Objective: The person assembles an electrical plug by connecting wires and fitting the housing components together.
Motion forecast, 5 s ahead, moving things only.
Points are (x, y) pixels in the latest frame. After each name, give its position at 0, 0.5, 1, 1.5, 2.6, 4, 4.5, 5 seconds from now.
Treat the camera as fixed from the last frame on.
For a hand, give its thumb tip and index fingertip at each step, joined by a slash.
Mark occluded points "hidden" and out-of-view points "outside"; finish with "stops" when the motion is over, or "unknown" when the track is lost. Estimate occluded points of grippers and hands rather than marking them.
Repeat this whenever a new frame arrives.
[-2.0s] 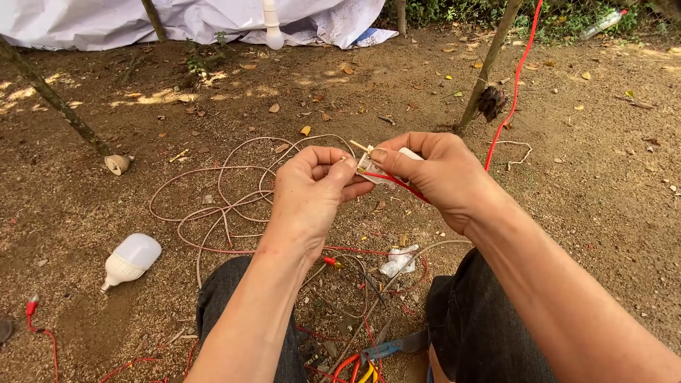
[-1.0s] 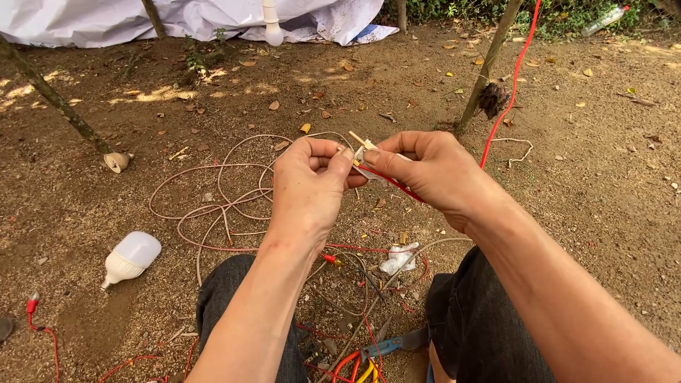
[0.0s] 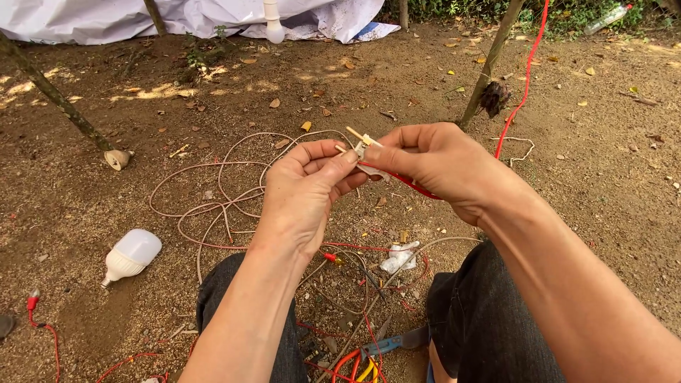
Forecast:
white plug body with two brass pins: (365, 156) (371, 154) (374, 144) (362, 141) (365, 162) (370, 196) (372, 209) (368, 205)
white plug cover half: (408, 161) (410, 163) (420, 140) (405, 146) (397, 155) (396, 186) (397, 194) (392, 191)
red electrical cable: (508, 122) (493, 115) (497, 106) (490, 118) (477, 119) (466, 142) (468, 149) (463, 146)
left hand: (351, 152)/(339, 145) (360, 151)/(347, 139) (369, 155)/(359, 118) (362, 160)/(349, 138) (356, 163)/(354, 140) (362, 194)/(366, 194) (365, 203)/(366, 205) (362, 194)/(362, 200)
right hand: (366, 160)/(374, 161) (378, 147)/(378, 153) (385, 143)/(380, 141) (367, 148)/(377, 144) (368, 158)/(370, 155) (371, 194)/(374, 187) (374, 207)/(376, 198) (368, 201)/(371, 194)

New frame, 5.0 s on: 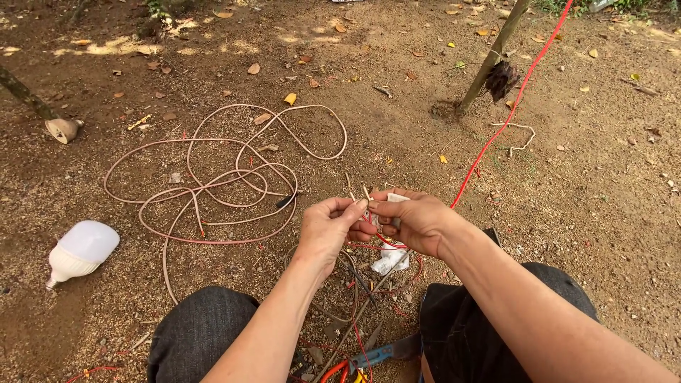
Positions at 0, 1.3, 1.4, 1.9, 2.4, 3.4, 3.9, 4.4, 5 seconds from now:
white plug body with two brass pins: (368, 212) (363, 211) (363, 211) (361, 208) (361, 206) (358, 194) (359, 186) (357, 183) (356, 189)
white plug cover half: (397, 198) (395, 194) (395, 194) (394, 194) (395, 191) (398, 192) (399, 188) (401, 186) (408, 182)
red electrical cable: (483, 151) (484, 152) (485, 152) (484, 151) (484, 150) (470, 142) (443, 125) (444, 124) (451, 130)
left hand: (362, 199)/(361, 205) (360, 193)/(353, 198) (360, 192)/(352, 199) (362, 191)/(353, 198) (359, 189)/(350, 196) (358, 196)/(353, 194) stops
right hand: (369, 209)/(372, 199) (369, 195)/(364, 190) (369, 195)/(363, 190) (369, 196)/(366, 193) (368, 194)/(364, 190) (365, 197)/(364, 189) (368, 187)/(363, 176) (371, 184)/(363, 174) (373, 178)/(375, 176)

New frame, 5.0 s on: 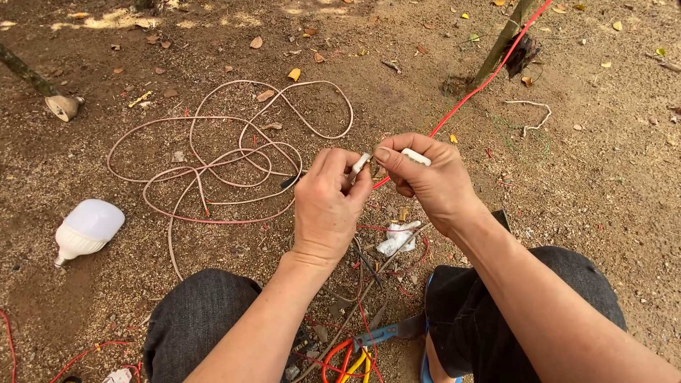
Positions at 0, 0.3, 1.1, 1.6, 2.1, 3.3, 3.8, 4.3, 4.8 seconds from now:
white plug body with two brass pins: (361, 164) (361, 163) (360, 171) (357, 176) (359, 184) (366, 198) (367, 198) (365, 198) (360, 201)
white plug cover half: (416, 156) (415, 158) (408, 165) (404, 168) (399, 174) (392, 203) (393, 203) (391, 205) (393, 184)
red electrical cable: (466, 99) (462, 97) (472, 101) (479, 98) (488, 124) (498, 146) (497, 145) (493, 147) (489, 134)
left hand: (363, 169)/(360, 166) (363, 170)/(360, 168) (362, 178)/(360, 173) (357, 182)/(356, 177) (364, 188)/(360, 186) (371, 197)/(364, 201) (374, 194)/(365, 198) (369, 194)/(362, 198) (361, 185)/(353, 189)
right hand: (378, 152)/(381, 150) (379, 151)/(380, 151) (370, 158)/(377, 163) (365, 164)/(371, 166) (367, 174)/(375, 176) (368, 184)/(375, 184) (369, 184)/(375, 183) (367, 184)/(372, 184) (370, 189)/(369, 191)

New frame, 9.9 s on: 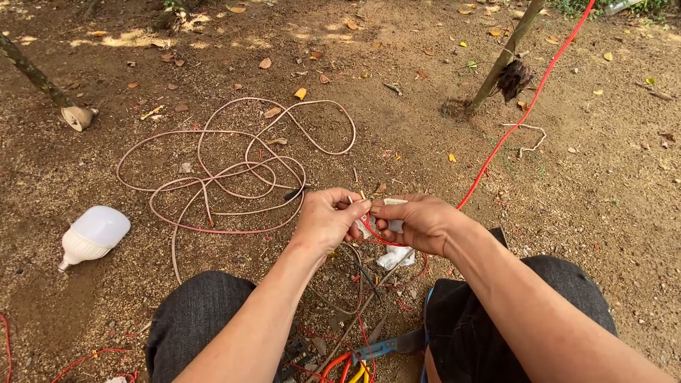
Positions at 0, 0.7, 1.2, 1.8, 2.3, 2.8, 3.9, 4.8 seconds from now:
white plug body with two brass pins: (365, 221) (364, 221) (365, 220) (365, 220) (367, 217) (367, 220) (361, 209) (365, 206)
left hand: (365, 205)/(362, 202) (364, 203)/(361, 203) (367, 204)/(366, 204) (368, 202)/(364, 202) (367, 200)/(366, 201) (365, 204)/(363, 204) (363, 192)/(358, 192) (356, 181)/(356, 192)

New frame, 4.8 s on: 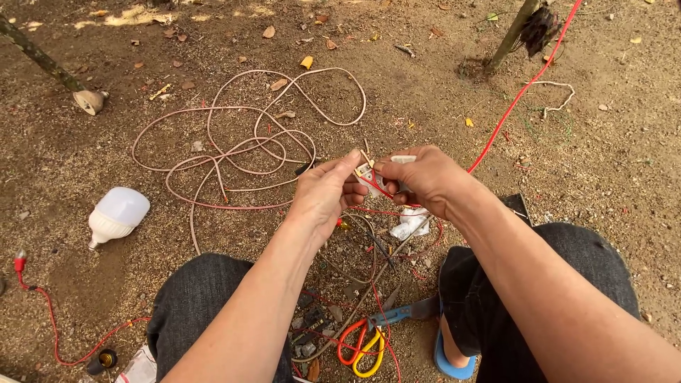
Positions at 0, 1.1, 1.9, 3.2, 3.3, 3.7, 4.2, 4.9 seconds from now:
white plug body with two brass pins: (368, 177) (374, 176) (375, 178) (378, 175) (378, 175) (377, 173) (379, 166) (376, 162)
white plug cover half: (403, 160) (408, 156) (408, 159) (411, 158) (411, 158) (412, 155) stops
left hand: (357, 151)/(359, 162) (358, 164)/(359, 165) (359, 166)/(359, 169) (362, 160)/(361, 161) (361, 159)/(362, 162) (363, 156)/(364, 151) (368, 163)/(366, 148) (368, 159)/(363, 154)
right hand: (378, 172)/(378, 172) (383, 166)/(382, 168) (385, 170)/(383, 172) (385, 163)/(390, 170) (384, 162)/(389, 170) (384, 161)/(388, 169) (384, 156)/(389, 165) (383, 147)/(385, 155)

